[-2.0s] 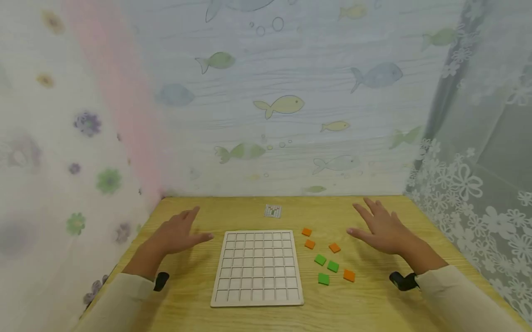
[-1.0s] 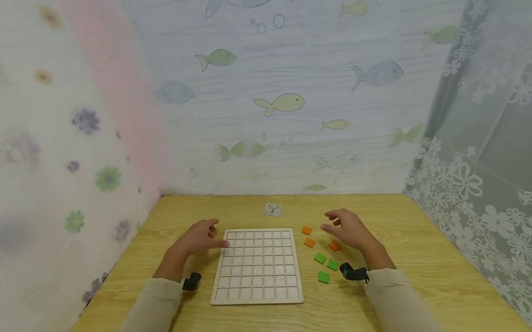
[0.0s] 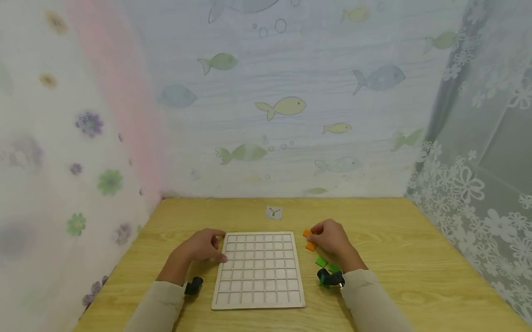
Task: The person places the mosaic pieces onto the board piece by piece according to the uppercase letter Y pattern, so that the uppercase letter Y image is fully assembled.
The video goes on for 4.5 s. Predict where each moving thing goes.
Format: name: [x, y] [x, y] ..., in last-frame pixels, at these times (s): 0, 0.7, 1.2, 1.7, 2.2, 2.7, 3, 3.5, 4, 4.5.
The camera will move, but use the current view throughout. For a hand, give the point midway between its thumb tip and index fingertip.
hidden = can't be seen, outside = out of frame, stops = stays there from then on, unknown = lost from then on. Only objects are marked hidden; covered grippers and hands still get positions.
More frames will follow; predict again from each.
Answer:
orange square mosaic tile: [308, 233] [306, 234] [302, 232] [294, 233] [287, 237] [281, 243] [279, 244] stops
right hand: [307, 235] [306, 235] [301, 234] [293, 235] [286, 238] [280, 243] [278, 244] stops

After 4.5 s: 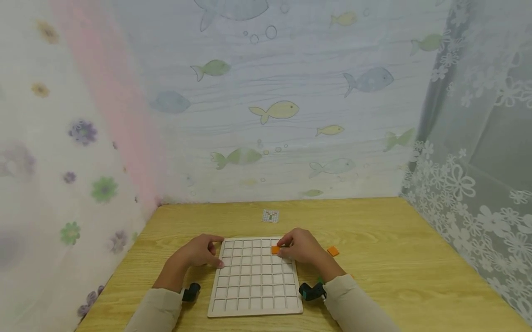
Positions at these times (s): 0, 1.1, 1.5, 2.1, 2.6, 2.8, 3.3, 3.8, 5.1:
orange square mosaic tile: [308, 249] [308, 249] [308, 249] [308, 248] [307, 248] [306, 247] [308, 245] [304, 243] [281, 241]
right hand: [275, 250] [297, 240] [303, 241] [305, 245] [304, 247] [304, 247] [305, 244] [302, 241] [279, 239]

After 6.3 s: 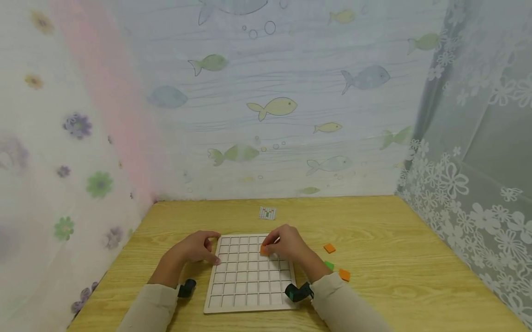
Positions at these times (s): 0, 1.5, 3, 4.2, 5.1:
right hand: [261, 248] [259, 251] [259, 253] [258, 252] [289, 237]

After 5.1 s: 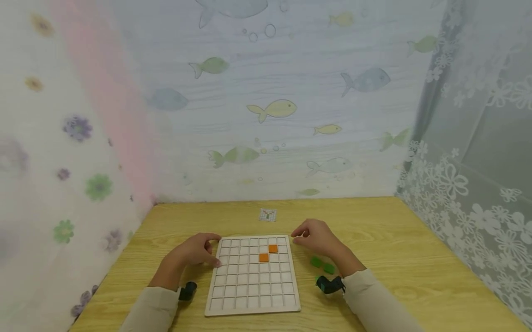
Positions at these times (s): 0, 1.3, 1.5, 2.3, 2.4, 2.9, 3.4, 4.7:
orange square mosaic tile: [330, 249] [330, 249] [329, 249] [329, 248] [328, 247] [326, 246] [321, 244] [289, 230]
right hand: [290, 239] [324, 247] [324, 248] [324, 247] [325, 246] [324, 244] [320, 240] [286, 228]

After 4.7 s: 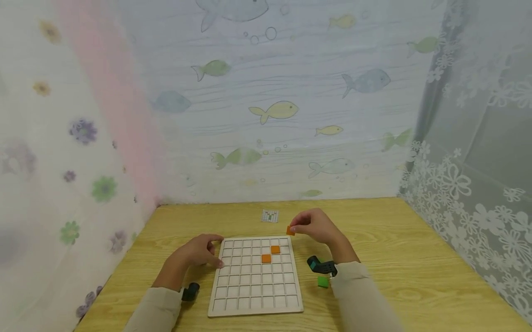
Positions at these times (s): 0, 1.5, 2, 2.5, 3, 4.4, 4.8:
orange square mosaic tile: [291, 231] [258, 249] [254, 250] [248, 254] [246, 256] stops
right hand: [288, 229] [257, 244] [252, 246] [248, 250] [244, 251] [243, 255] [243, 256]

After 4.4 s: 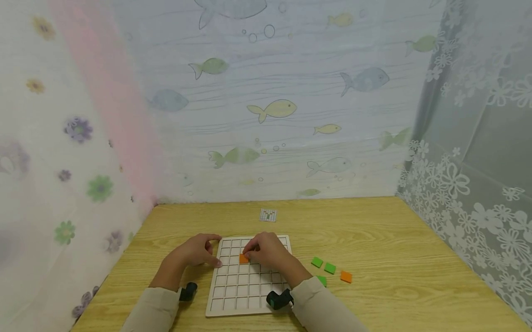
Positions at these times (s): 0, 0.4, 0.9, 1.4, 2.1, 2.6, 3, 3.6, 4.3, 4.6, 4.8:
right hand: [241, 255] [242, 256] [242, 256] [242, 256] [242, 253] [245, 252] [251, 250] [270, 249] [294, 251] [305, 254] [312, 255]

